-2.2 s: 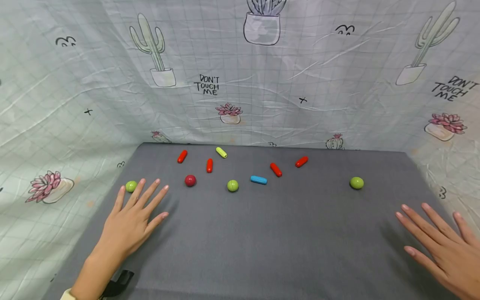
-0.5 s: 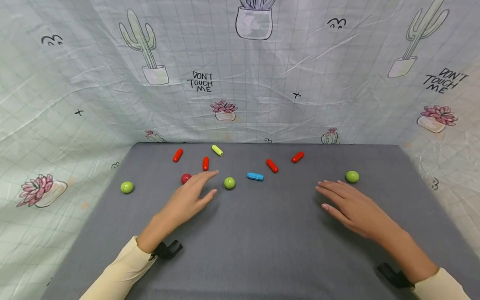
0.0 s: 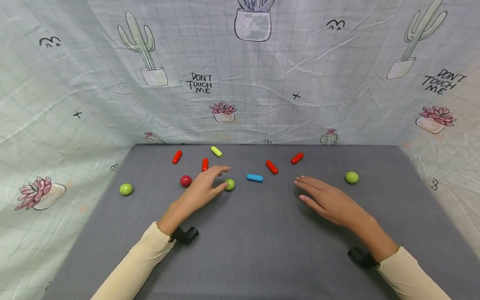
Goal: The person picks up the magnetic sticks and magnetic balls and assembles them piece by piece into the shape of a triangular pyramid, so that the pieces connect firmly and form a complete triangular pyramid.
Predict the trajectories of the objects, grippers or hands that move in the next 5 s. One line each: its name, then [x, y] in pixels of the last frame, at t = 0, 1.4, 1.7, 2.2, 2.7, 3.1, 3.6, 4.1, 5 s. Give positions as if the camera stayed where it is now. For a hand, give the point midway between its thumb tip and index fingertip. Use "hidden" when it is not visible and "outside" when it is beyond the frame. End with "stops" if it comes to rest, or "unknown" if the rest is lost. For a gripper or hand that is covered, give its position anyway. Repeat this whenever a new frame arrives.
green magnetic ball: [229, 184] [225, 183] [223, 183] [222, 183] [222, 183] [223, 183] [222, 183] [223, 182] [240, 179]
blue magnetic stick: [254, 178] [254, 178] [254, 178] [254, 178] [255, 178] [254, 178] [256, 177] [263, 176] [268, 176]
left hand: [228, 178] [224, 184] [223, 185] [222, 186] [222, 185] [223, 185] [222, 185] [225, 183] [240, 181]
right hand: [298, 193] [265, 177] [262, 176] [255, 178] [255, 181] [254, 181] [255, 178] [262, 177] [267, 177]

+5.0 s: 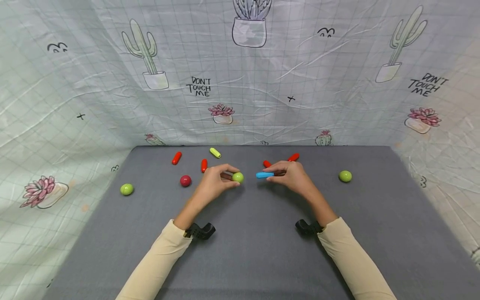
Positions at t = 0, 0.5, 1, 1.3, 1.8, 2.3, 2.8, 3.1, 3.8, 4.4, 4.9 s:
green magnetic ball: [238, 178] [241, 179] [244, 180] [246, 181] [248, 183] [249, 186] [252, 185] [252, 186] stops
blue magnetic stick: [265, 175] [266, 178] [264, 180] [263, 180] [262, 183] [264, 186] [266, 185] [266, 187] stops
left hand: [238, 179] [242, 181] [245, 182] [247, 183] [248, 185] [250, 188] [252, 186] [252, 187] stops
right hand: [264, 176] [266, 180] [264, 182] [262, 182] [262, 185] [263, 188] [267, 187] [267, 188] [267, 191] stops

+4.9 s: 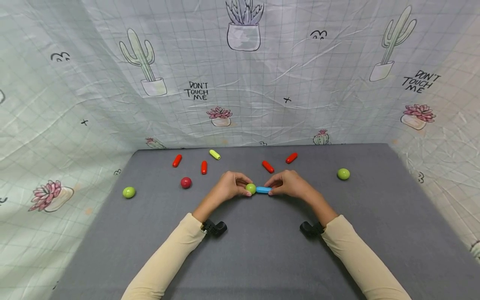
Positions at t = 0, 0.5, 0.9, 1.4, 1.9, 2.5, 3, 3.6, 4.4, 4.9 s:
red magnetic stick: [292, 157] [292, 157] [292, 157] [292, 157] [292, 157] [292, 158] [291, 158] [294, 154] [287, 167] [280, 172]
right hand: [266, 191] [273, 184] [284, 166] [293, 157] [296, 156] [293, 157] [293, 158] [295, 157] [288, 169] [281, 173]

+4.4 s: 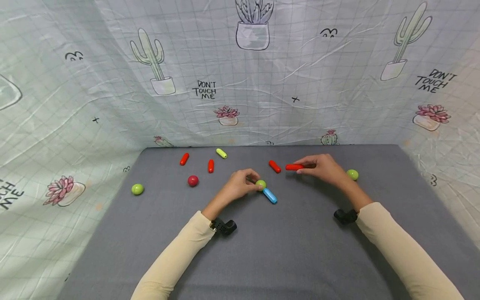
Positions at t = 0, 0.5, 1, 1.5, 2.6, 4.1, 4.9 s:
red magnetic stick: [294, 167] [287, 172] [282, 174] [282, 175] [276, 181] stops
right hand: [295, 169] [288, 173] [282, 176] [281, 177] [276, 182] [281, 178] [289, 178]

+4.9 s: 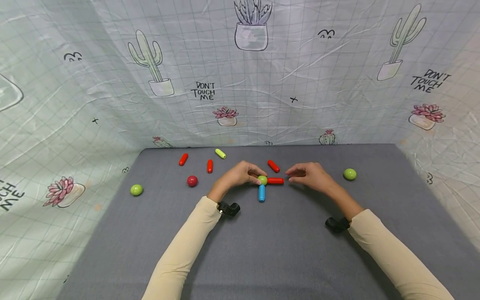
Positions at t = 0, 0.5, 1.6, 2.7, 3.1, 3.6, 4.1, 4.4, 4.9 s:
green magnetic ball: [349, 174] [349, 174] hidden [349, 174] [349, 174] [343, 175] [332, 175] [325, 175] [308, 179]
right hand: [287, 178] [294, 175] [329, 169] [350, 171] [347, 173] [341, 174] [331, 175] [323, 176] [307, 180]

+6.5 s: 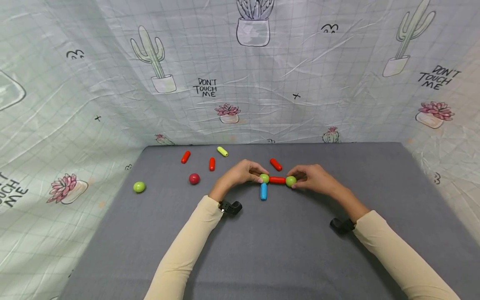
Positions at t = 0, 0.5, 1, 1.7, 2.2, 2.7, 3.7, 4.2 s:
green magnetic ball: [264, 178] [265, 174] [265, 167] stops
blue magnetic stick: [263, 192] [265, 187] [259, 178] [256, 176] stops
green magnetic ball: [291, 181] [288, 187] [278, 188] stops
left hand: [264, 179] [266, 174] [264, 165] [266, 167] [257, 162] [226, 159] [184, 154] [184, 157]
right hand: [289, 183] [288, 188] [276, 189] stops

